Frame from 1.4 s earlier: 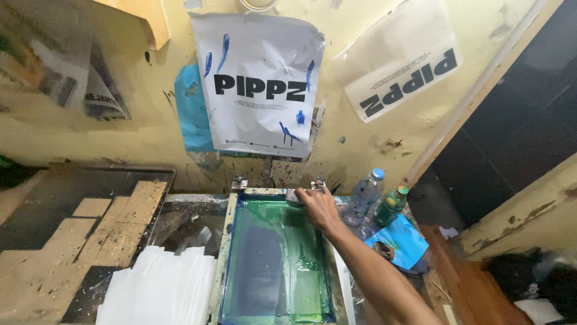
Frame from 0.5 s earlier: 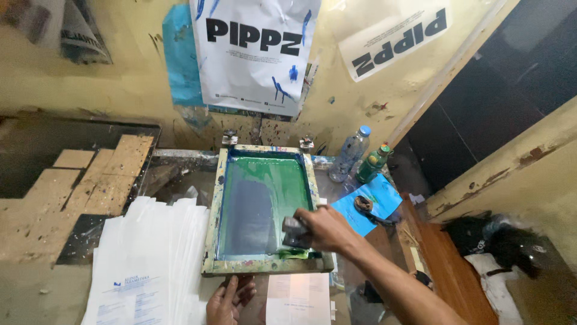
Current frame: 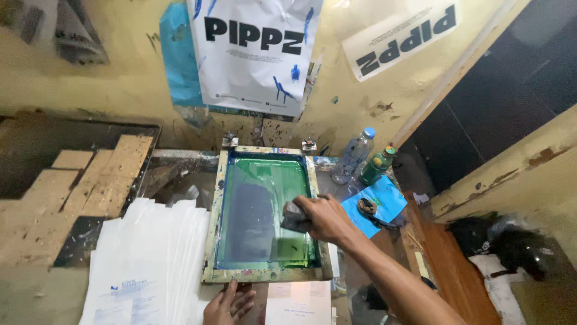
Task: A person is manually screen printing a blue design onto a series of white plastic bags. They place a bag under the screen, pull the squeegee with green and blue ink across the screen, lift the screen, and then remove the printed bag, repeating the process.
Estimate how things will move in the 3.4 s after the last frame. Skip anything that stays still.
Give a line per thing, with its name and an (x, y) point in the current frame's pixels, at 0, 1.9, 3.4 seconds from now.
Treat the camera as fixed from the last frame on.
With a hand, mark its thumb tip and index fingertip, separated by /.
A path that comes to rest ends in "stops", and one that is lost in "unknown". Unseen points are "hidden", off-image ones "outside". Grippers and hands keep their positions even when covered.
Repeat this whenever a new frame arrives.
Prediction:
ink-stained squeegee: (296, 217) (303, 75) (311, 82)
wooden printing screen with green mesh: (267, 212) (268, 131) (268, 131)
white plastic bag: (299, 302) outside hidden
white plastic bag: (137, 271) (137, 271) (299, 267)
left hand: (234, 285)/(242, 292) outside (279, 281)/(281, 248)
right hand: (307, 231)/(300, 211) (295, 77)/(300, 54) (315, 102)/(319, 77)

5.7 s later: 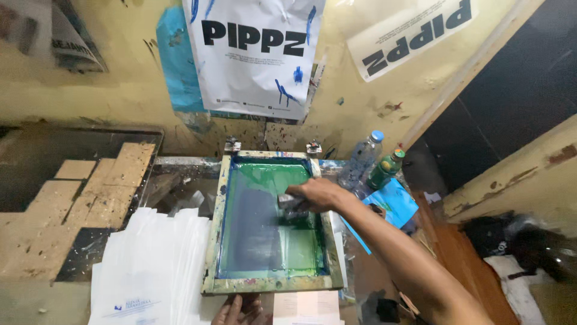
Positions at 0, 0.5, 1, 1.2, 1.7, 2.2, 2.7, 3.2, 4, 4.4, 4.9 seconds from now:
ink-stained squeegee: (292, 205) (301, 253) (298, 220) (293, 260) (315, 172) (317, 72) (316, 74) (326, 80) (316, 85) stops
wooden printing screen with green mesh: (274, 219) (270, 218) (270, 220) (266, 220) (261, 203) (277, 147) stops
white plastic bag: (307, 307) (307, 307) (307, 307) (307, 307) (307, 307) (303, 278) (109, 289) outside hidden hidden hidden
white plastic bag: (140, 278) (140, 278) (140, 278) (140, 278) (140, 278) (140, 278) (140, 278) (160, 281) (301, 294) (304, 298) (307, 285)
left hand: (239, 305)/(247, 301) (239, 297)/(244, 295) (239, 292)/(246, 297) (240, 294)/(245, 300) (206, 266)/(240, 257) (285, 240)/(287, 229) (5, 297)/(14, 297) (182, 313)/(176, 265) (338, 305)/(329, 272) (306, 270)/(303, 262) (288, 294)/(290, 257)
right hand: (299, 215)/(293, 202) (312, 265)/(303, 246) (313, 231)/(306, 213) (303, 271)/(300, 254) (326, 191)/(325, 169) (319, 95)/(326, 65) (321, 98)/(326, 69) (330, 101)/(337, 73) (326, 108)/(328, 77) (322, 106)/(326, 76) (322, 106)/(328, 80)

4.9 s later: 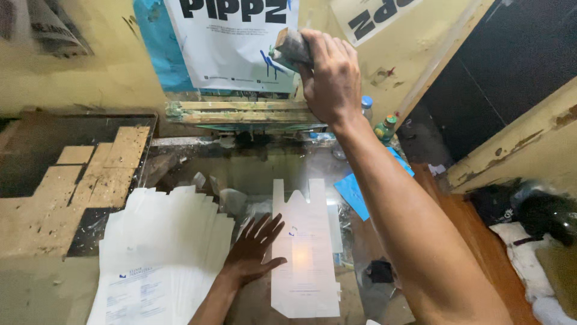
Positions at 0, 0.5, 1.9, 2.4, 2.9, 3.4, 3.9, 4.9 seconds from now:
ink-stained squeegee: (292, 50) (294, 44) (293, 58) (292, 148) (291, 171) (294, 213) (292, 197) (303, 49)
wooden printing screen with green mesh: (251, 116) (251, 116) (251, 116) (242, 164) (263, 190) (260, 189) (253, 192) (266, 115)
white plastic bag: (303, 253) (304, 243) (305, 243) (260, 278) stops
left hand: (285, 262)/(286, 228) (285, 259)/(285, 226) (285, 259)/(285, 225) (222, 228)/(240, 212) (240, 262)/(247, 265) (241, 262)/(245, 267) (235, 263)/(246, 268) (288, 207)/(282, 184)
right hand: (301, 70)/(304, 41) (305, 66)/(312, 37) (308, 66)/(320, 58) (305, 157)/(310, 138) (307, 188)/(293, 168) (301, 222)/(298, 204) (304, 209)/(297, 191) (308, 73)/(312, 42)

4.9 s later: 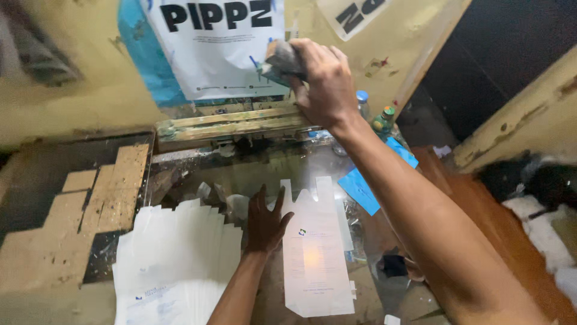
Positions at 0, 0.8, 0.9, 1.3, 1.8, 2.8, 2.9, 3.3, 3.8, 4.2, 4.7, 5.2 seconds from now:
ink-stained squeegee: (283, 62) (286, 71) (287, 69) (293, 72) (278, 73) (282, 67) (283, 67) (283, 67) (283, 67) (288, 151) (290, 166) (299, 203)
wooden printing screen with green mesh: (239, 126) (239, 126) (239, 126) (239, 126) (239, 126) (239, 126) (239, 126) (239, 126) (239, 126) (233, 188) (267, 205) (259, 207)
white plastic bag: (315, 253) outside outside outside hidden hidden hidden hidden hidden hidden hidden hidden
white plastic bag: (167, 271) (167, 271) (167, 271) (177, 277) (311, 255) (318, 254) (318, 254) (318, 253) (318, 254) (275, 310) stops
left hand: (293, 216)/(284, 194) outside outside (188, 306)/(191, 278) (346, 278)/(336, 249) (294, 269)/(292, 242) (294, 270)/(292, 242) (295, 269)/(292, 241) (295, 270)/(291, 240) (210, 234)/(233, 221) (256, 276)/(263, 280) (255, 277)/(260, 282)
right hand: (291, 85)/(290, 54) (297, 92)/(298, 61) (296, 92)/(298, 60) (302, 99)/(296, 69) (290, 99)/(288, 70) (290, 89)/(291, 62) (290, 90)/(292, 62) (292, 88)/(293, 60) (290, 88)/(293, 60) (299, 162)/(299, 144) (306, 172)/(295, 164) (307, 220)/(305, 203)

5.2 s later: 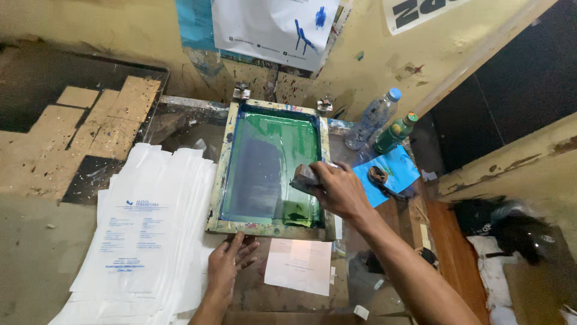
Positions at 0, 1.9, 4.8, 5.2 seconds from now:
ink-stained squeegee: (307, 180) (343, 34) (336, 51) (318, 138)
wooden printing screen with green mesh: (273, 169) (297, 93) (297, 93) (275, 141)
white plastic bag: (299, 264) outside hidden hidden
white plastic bag: (140, 226) (140, 226) (314, 227) (298, 242)
left hand: (243, 238)/(245, 244) outside (281, 237)/(283, 205) (233, 203)/(251, 195)
right hand: (309, 198)/(313, 181) (346, 55)/(359, 34) (344, 56)/(359, 38) (329, 147)/(340, 129)

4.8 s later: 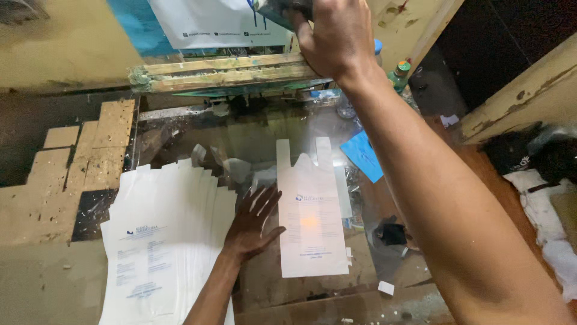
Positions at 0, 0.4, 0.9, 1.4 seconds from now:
ink-stained squeegee: (281, 9) (283, 121) (286, 146) (294, 193)
wooden printing screen with green mesh: (230, 77) (236, 136) (258, 161) (249, 162)
white plastic bag: (311, 215) (250, 266) stops
left hand: (285, 229)/(279, 196) (212, 213)/(238, 196) (247, 236)/(252, 240) (242, 236)/(248, 240)
right hand: (293, 12)/outside (298, 128)/(303, 104) (298, 157)/(289, 144) (309, 197)/(298, 182)

